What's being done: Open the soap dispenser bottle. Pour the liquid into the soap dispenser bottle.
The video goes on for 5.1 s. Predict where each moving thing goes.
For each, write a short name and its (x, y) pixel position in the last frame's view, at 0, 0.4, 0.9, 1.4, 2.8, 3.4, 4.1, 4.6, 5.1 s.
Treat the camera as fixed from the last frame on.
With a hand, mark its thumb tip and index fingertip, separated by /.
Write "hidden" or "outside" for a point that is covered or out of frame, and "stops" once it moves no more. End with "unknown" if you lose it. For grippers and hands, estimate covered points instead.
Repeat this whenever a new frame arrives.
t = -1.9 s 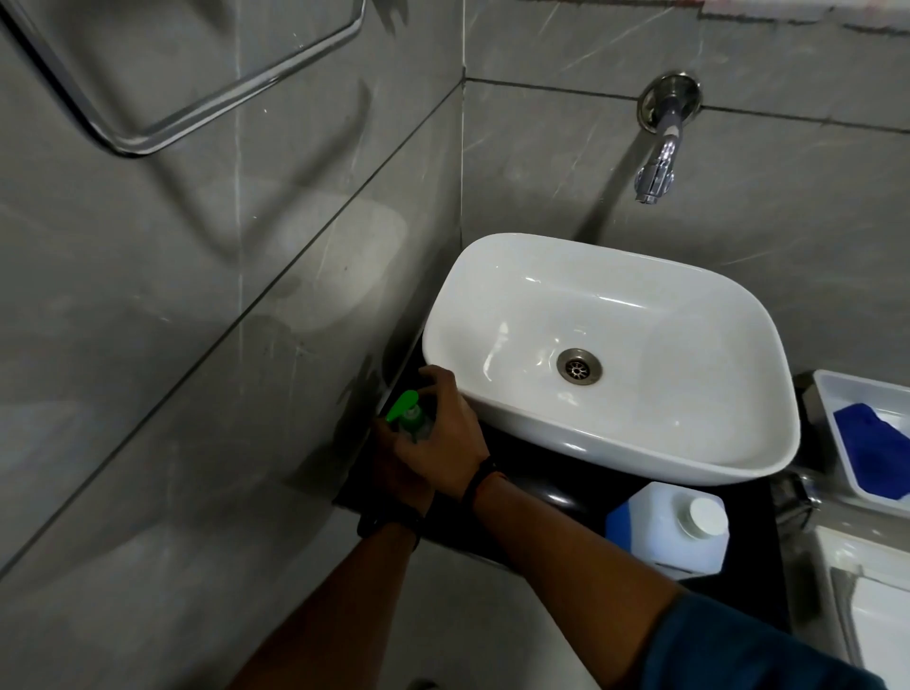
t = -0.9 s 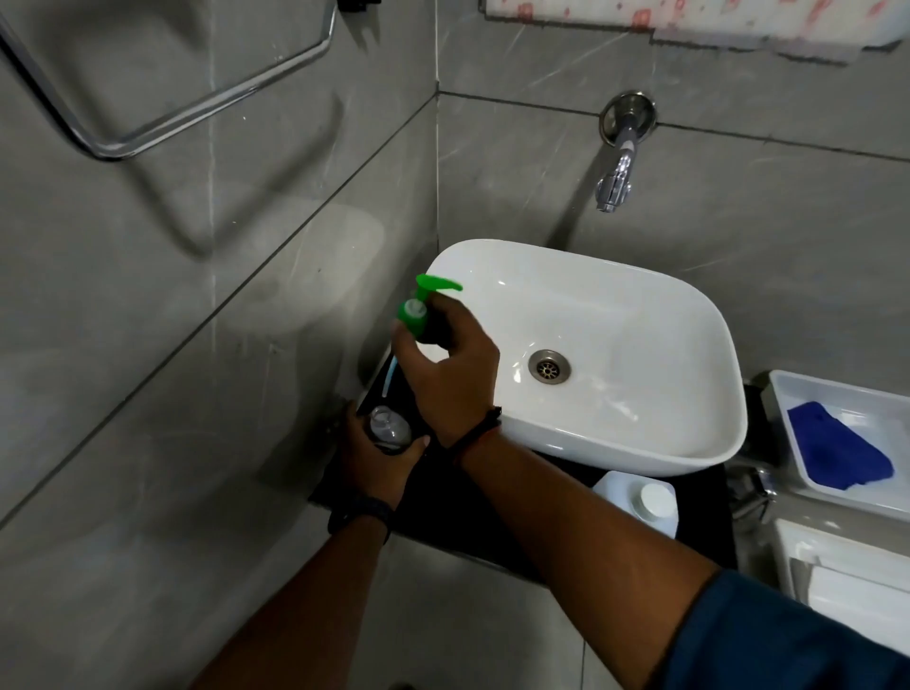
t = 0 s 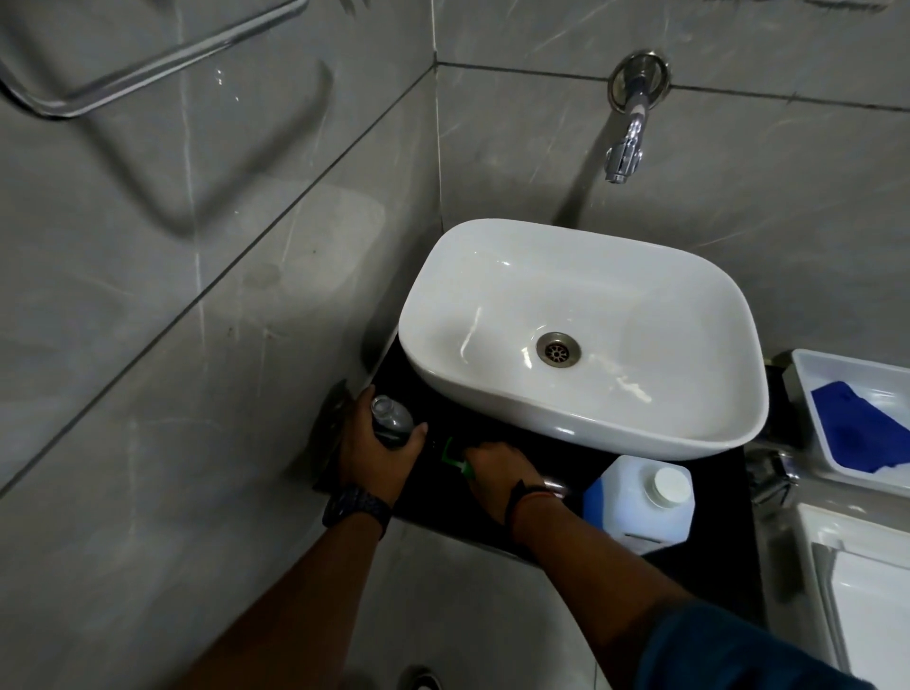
clear soap dispenser bottle: (391, 421) (388, 418) (401, 436) (401, 436) (401, 436) (401, 436) (450, 378) (597, 372) (631, 360)
large bottle of blue liquid: (641, 504) (641, 504) (641, 504) (644, 510) (638, 506) (637, 503) (686, 369) (736, 317) (759, 318)
small white screw lid: (670, 487) (670, 487) (670, 487) (665, 487) (546, 514) (543, 523) stops
left hand: (427, 430)/(378, 394) (433, 405)/(362, 366) (676, 470)/(637, 418) (689, 511)/(675, 469) (554, 524)/(537, 512) (446, 435)/(353, 425) (489, 389)/(422, 340) (642, 403)/(565, 312) (677, 388)/(598, 296)
right hand: (471, 467)/(467, 461) (461, 434)/(467, 417) (716, 488)/(706, 440) (629, 544)/(651, 464) (631, 542)/(656, 473) (630, 541)/(658, 479) (659, 377)/(724, 328) (743, 373)/(777, 285) (774, 370)/(786, 266)

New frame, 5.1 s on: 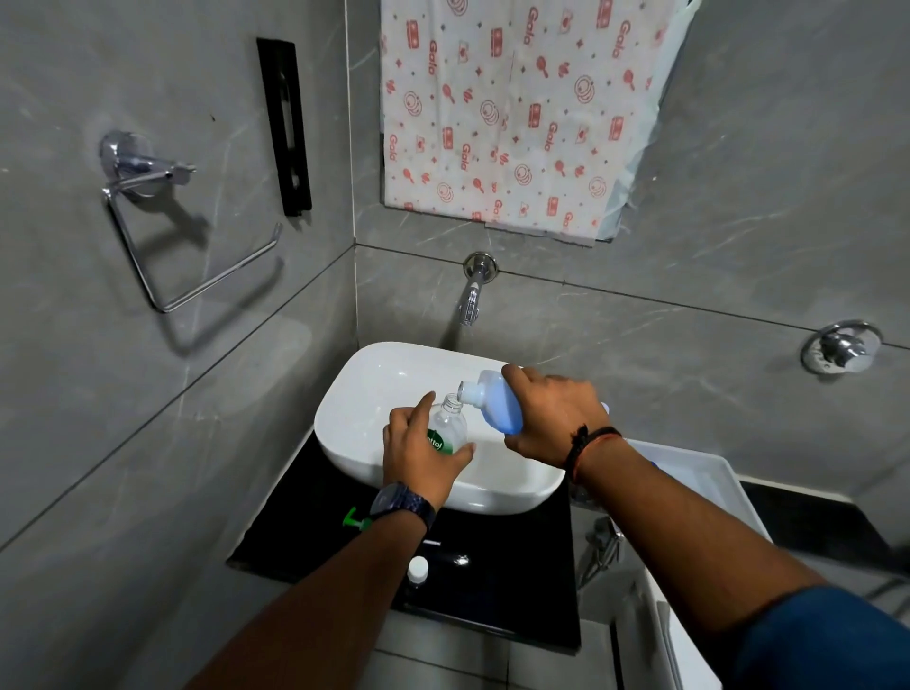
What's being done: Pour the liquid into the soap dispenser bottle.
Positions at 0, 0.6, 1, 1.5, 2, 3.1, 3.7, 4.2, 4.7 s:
clear soap dispenser bottle: (446, 428) (451, 423) (451, 420) (452, 415) (451, 413) stops
large bottle of blue liquid: (509, 404) (514, 397) (514, 394) (515, 389) (514, 386) (517, 381) stops
left hand: (475, 445)/(433, 393) (477, 441)/(436, 390) (477, 439)/(434, 387) (478, 434)/(435, 382) (479, 431)/(433, 379) (479, 427)/(435, 375) stops
right hand: (511, 430)/(509, 377) (517, 420)/(512, 372) (515, 417)/(509, 365) (514, 410)/(507, 359) (509, 407)/(505, 358) (516, 403)/(510, 353) (519, 403)/(511, 349) stops

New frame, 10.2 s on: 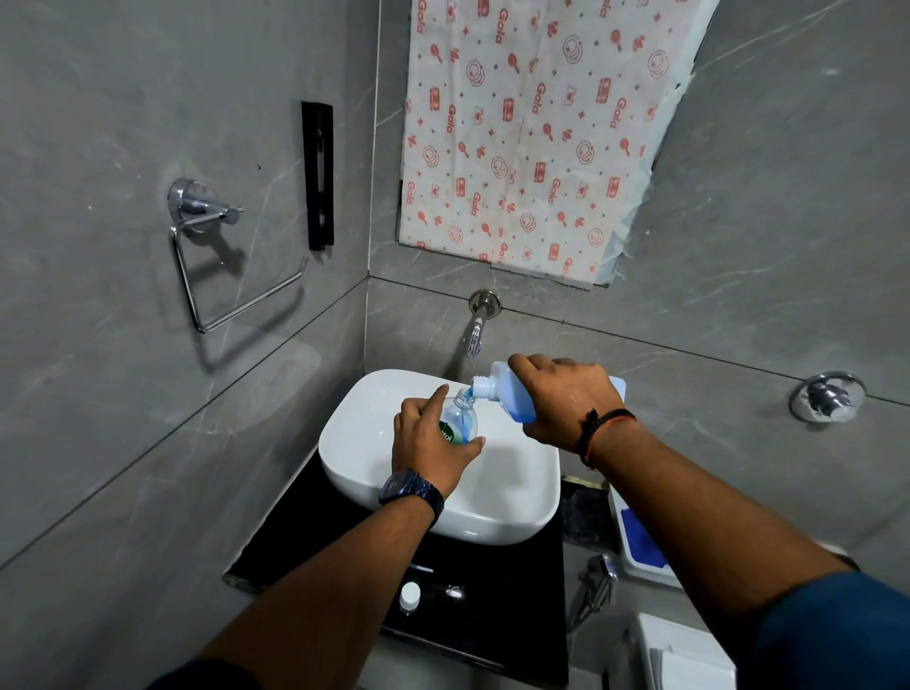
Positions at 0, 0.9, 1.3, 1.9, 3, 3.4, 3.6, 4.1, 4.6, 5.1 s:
large bottle of blue liquid: (523, 393) (523, 392) (523, 391) (523, 389) (524, 389) (524, 388) (524, 388) (522, 386) (519, 388) (504, 397)
left hand: (483, 441)/(441, 388) (484, 439)/(441, 387) (484, 438)/(441, 386) (484, 436)/(441, 386) (485, 436)/(443, 384) (484, 435)/(443, 382) (483, 435)/(442, 382) (482, 434)/(440, 380) (479, 436)/(436, 382) (470, 429)/(424, 378)
right hand: (527, 417)/(516, 365) (527, 416)/(516, 363) (527, 415)/(515, 360) (527, 414)/(516, 358) (527, 415)/(517, 361) (529, 414)/(518, 360) (528, 413)/(517, 360) (527, 411)/(516, 358) (523, 415)/(511, 359) (490, 423)/(513, 376)

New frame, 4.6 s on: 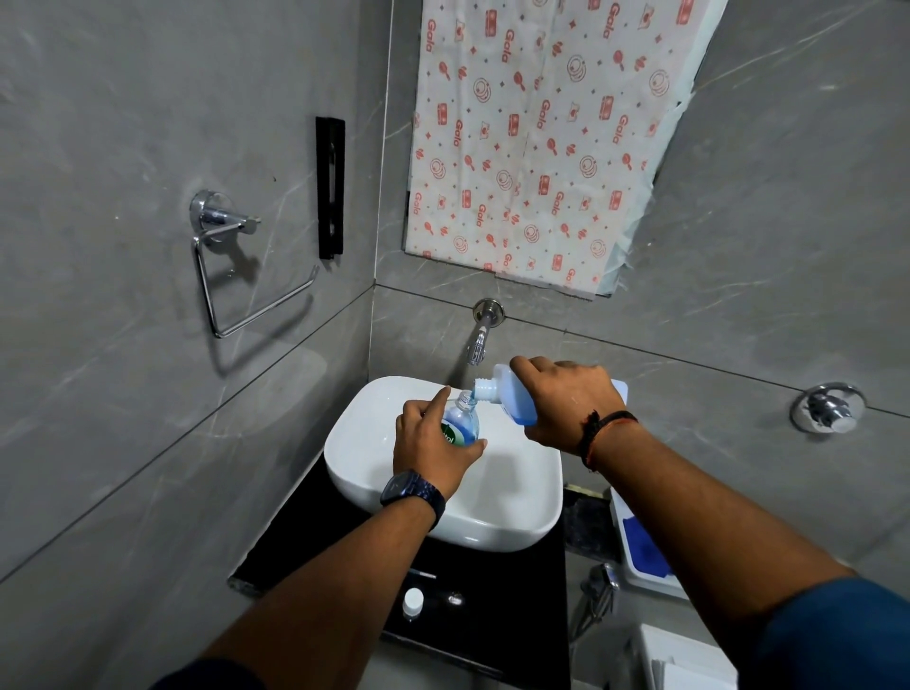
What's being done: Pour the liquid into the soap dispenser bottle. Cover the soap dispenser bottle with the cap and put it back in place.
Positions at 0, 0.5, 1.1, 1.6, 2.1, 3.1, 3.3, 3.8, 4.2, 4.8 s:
clear soap dispenser bottle: (459, 423) (449, 417) (340, 492) (319, 539) (318, 539) (315, 541) (318, 527) (363, 483) (379, 471) (387, 473)
green pump cap: hidden hidden (366, 554) (366, 554) (366, 554) (353, 520) (343, 447) (368, 411) (389, 434) (397, 435)
large bottle of blue liquid: (525, 396) (511, 403) (465, 525) (472, 570) stops
left hand: (485, 442)/(443, 389) (475, 435)/(431, 385) (368, 509)/(328, 466) (347, 556)/(313, 511) (350, 558)/(313, 512) (341, 556)/(308, 519) (348, 542)/(314, 504) (388, 490)/(362, 462) (403, 489)/(373, 440) (407, 486)/(380, 439)
right hand: (528, 421)/(517, 367) (495, 429)/(518, 383) (456, 542)/(481, 499) (470, 592)/(483, 542) (479, 678)/(507, 645) (354, 520)/(353, 507) (341, 453)/(346, 436) (360, 425)/(366, 406) (374, 451)/(388, 433) (374, 451)/(413, 410)

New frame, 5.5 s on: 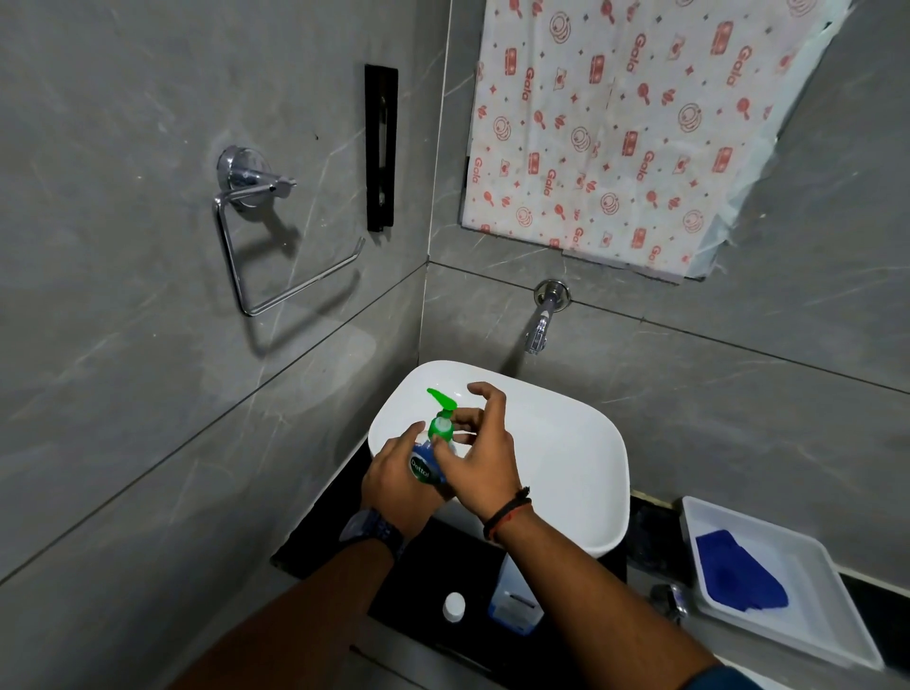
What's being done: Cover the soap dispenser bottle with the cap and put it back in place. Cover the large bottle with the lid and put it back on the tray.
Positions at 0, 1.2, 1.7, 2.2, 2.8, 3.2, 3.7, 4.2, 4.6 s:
clear soap dispenser bottle: (428, 465) (424, 466) (414, 468) (345, 495) (334, 512) (341, 529) stops
green pump cap: (442, 423) (436, 425) (421, 437) (346, 471) (333, 489) (333, 500) stops
large bottle of blue liquid: (516, 598) (516, 598) (516, 598) (516, 598) (516, 598) (516, 598) (516, 598) (522, 577) (523, 587)
left hand: (451, 483)/(423, 427) (443, 485)/(418, 425) (442, 489)/(412, 442) (377, 512)/(349, 470) (371, 526)/(337, 477) (390, 540)/(335, 488) (464, 600)/(446, 549) (466, 598)/(458, 590) (528, 547)/(525, 517)
right hand: (422, 438)/(467, 390) (417, 441)/(448, 391) (408, 432)/(409, 426) (381, 519)/(400, 499) (361, 556)/(385, 512) (435, 535)/(452, 502) (522, 601)/(566, 558) (500, 604)/(531, 559) (501, 604)/(534, 556)

